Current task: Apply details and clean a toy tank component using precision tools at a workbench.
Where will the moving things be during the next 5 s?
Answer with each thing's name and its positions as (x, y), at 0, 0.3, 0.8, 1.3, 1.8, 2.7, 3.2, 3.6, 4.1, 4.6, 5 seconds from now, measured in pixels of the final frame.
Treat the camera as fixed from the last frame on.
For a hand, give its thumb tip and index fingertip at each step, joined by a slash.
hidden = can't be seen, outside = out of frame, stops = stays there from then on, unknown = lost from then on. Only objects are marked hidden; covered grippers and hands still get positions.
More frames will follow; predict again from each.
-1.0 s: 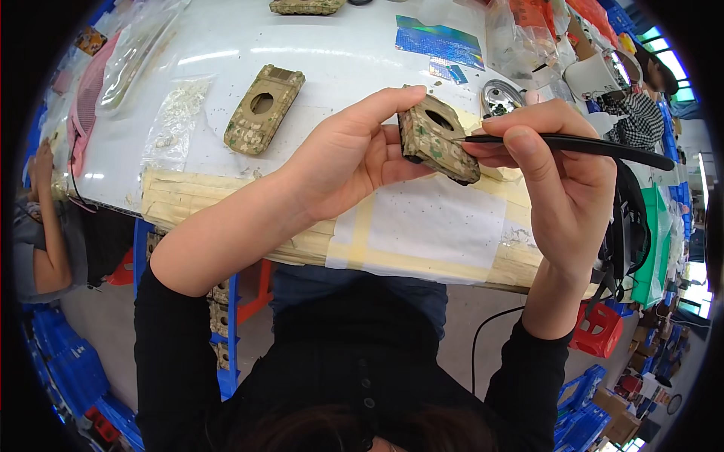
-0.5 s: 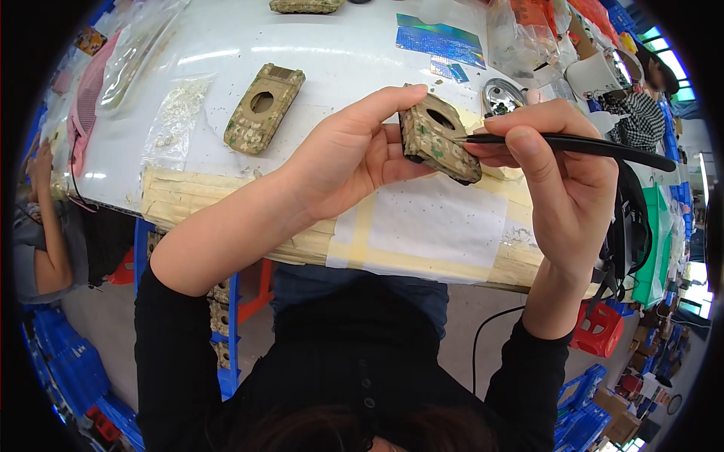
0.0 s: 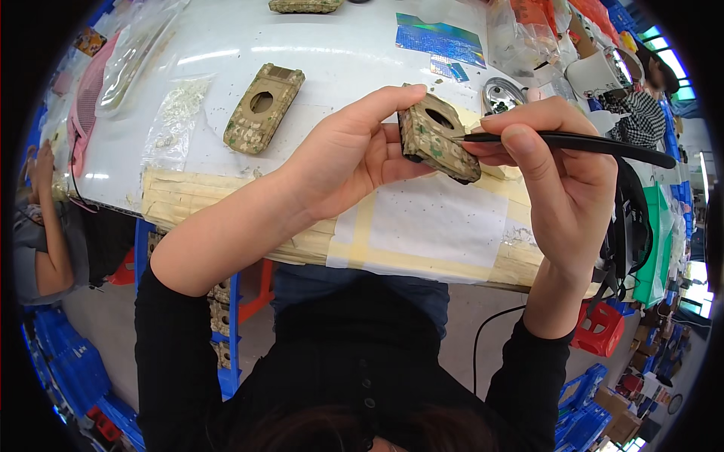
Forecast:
camouflage toy tank hull: (437, 138) (437, 138) (430, 125) (428, 124) (426, 124) (423, 123) (423, 130) (430, 139) (433, 139) (430, 137) (418, 126)
black tweezers: (566, 141) (566, 141) (620, 170) (587, 210) (567, 205) (537, 198) (595, 231) (555, 188) (553, 186) (580, 197) (535, 182)
small glue applicator pin: hidden hidden (511, 155) (511, 155) (511, 155) (511, 154) (571, 174) (518, 142) (511, 140) (550, 148) (505, 147)
left hand: (414, 84)/(438, 103) (416, 85)/(439, 104) (396, 79)/(434, 109) (394, 80)/(429, 115) (393, 80)/(428, 116) (391, 78)/(426, 108) (393, 82)/(429, 110) (401, 88)/(438, 115) (408, 86)/(442, 115) (399, 86)/(437, 115) (390, 78)/(429, 106)
right hand: (510, 133)/(488, 127) (511, 132)/(489, 126) (613, 148)/(581, 121) (573, 167)/(569, 175) unknown

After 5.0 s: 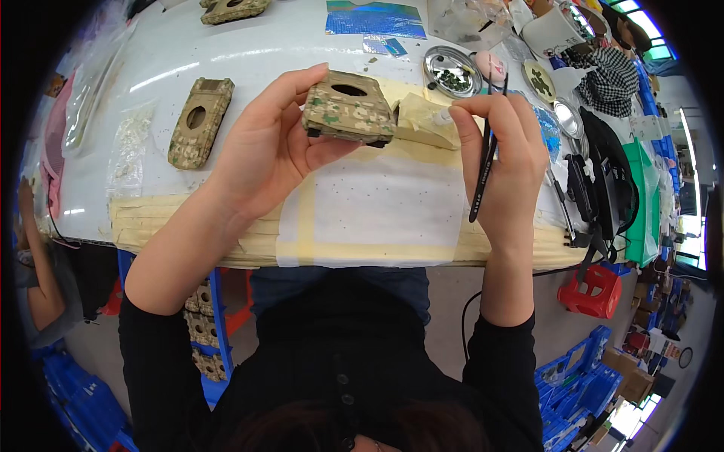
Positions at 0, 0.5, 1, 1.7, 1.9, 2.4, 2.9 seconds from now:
camouflage toy tank hull: (348, 110) (327, 112) (318, 106) (319, 106) (320, 106) (322, 107) (328, 109)
black tweezers: (489, 147) (507, 239) (503, 257) (503, 256) (502, 255) (503, 255) (507, 265)
right hand: (456, 116)/(471, 109) (486, 229)/(498, 205) (477, 240)/(478, 234) unknown

